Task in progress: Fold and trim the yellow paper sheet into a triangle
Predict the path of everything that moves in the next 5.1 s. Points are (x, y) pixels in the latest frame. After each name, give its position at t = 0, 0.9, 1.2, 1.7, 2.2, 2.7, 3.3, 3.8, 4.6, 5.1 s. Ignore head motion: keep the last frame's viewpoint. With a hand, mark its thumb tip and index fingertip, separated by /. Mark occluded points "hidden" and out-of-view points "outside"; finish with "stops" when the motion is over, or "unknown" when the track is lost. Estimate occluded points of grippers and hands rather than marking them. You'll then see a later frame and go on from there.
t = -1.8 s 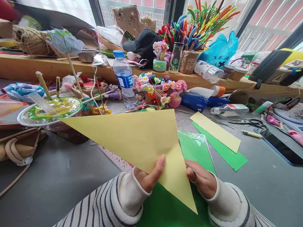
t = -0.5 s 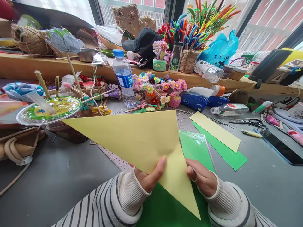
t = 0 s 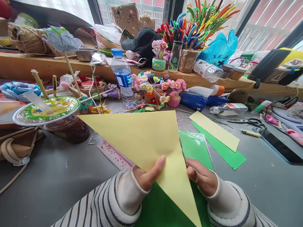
right hand: (187, 167)/(166, 165) (187, 166)/(165, 164) (186, 165)/(164, 162) (186, 165)/(165, 161) stops

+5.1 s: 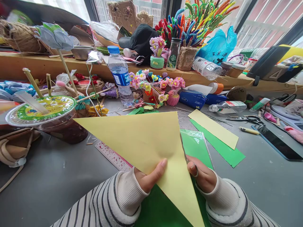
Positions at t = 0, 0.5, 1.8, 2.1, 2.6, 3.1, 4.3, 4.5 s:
folded yellow paper triangle: (151, 149) (158, 152) (153, 143) (152, 146) (153, 147) (153, 150) stops
small metal scissors: (186, 157) hidden (190, 156) (187, 150) (183, 158) stops
left hand: (165, 159)/(167, 146) (170, 166)/(174, 153) (158, 147)/(153, 139) (160, 150)/(155, 142) (159, 151)/(155, 142) (160, 152)/(156, 143) (159, 152)/(153, 138) (160, 152)/(154, 140)

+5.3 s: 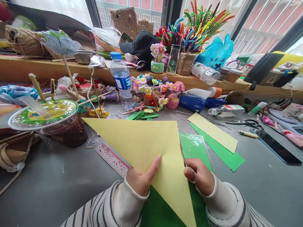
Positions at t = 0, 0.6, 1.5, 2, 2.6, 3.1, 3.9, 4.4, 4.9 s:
left hand: (160, 157)/(154, 146) (159, 156)/(154, 146) (160, 157)/(157, 150) (160, 158)/(158, 151) (160, 158)/(159, 150) (160, 158)/(157, 149) (161, 158)/(157, 148) (161, 159)/(158, 149) (161, 159)/(159, 150)
right hand: (181, 170)/(187, 179) (179, 167)/(182, 176) (181, 168)/(177, 176) (182, 167)/(174, 174) (181, 165)/(170, 171) (184, 165)/(169, 170) (183, 165)/(170, 170) (184, 164)/(170, 169) (184, 163)/(170, 168)

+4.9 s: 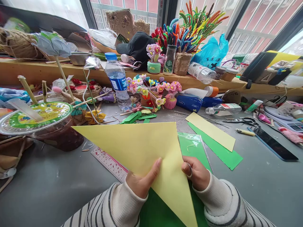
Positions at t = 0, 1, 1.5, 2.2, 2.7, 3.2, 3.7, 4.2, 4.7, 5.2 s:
left hand: (159, 161)/(156, 151) (159, 162)/(158, 152) (160, 162)/(159, 152) (161, 164)/(161, 153) stops
right hand: (181, 163)/(168, 169) (183, 163)/(169, 168) (184, 162)/(170, 167) (185, 162)/(172, 169) (185, 161)/(174, 169) (185, 160)/(178, 169) (188, 159)/(185, 169) (189, 160)/(188, 172) (186, 160)/(186, 171) (185, 160)/(184, 170)

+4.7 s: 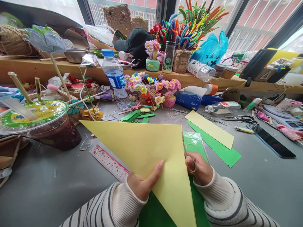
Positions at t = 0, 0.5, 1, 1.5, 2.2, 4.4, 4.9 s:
right hand: (185, 158)/(185, 169) (184, 158)/(183, 168) (185, 157)/(183, 168) (187, 155)/(183, 166) (187, 156)/(188, 168) (186, 154)/(172, 160) unknown

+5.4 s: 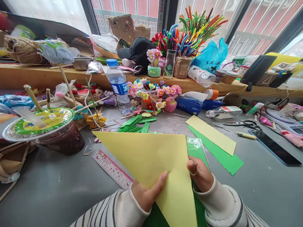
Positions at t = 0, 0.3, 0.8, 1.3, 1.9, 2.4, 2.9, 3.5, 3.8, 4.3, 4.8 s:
left hand: (165, 174)/(166, 161) (165, 174)/(166, 163) (165, 174)/(166, 163) (165, 175)/(166, 163) (162, 173)/(158, 160) (162, 174)/(159, 160) (162, 172)/(158, 158) (161, 173)/(157, 159) (161, 173)/(160, 162) stops

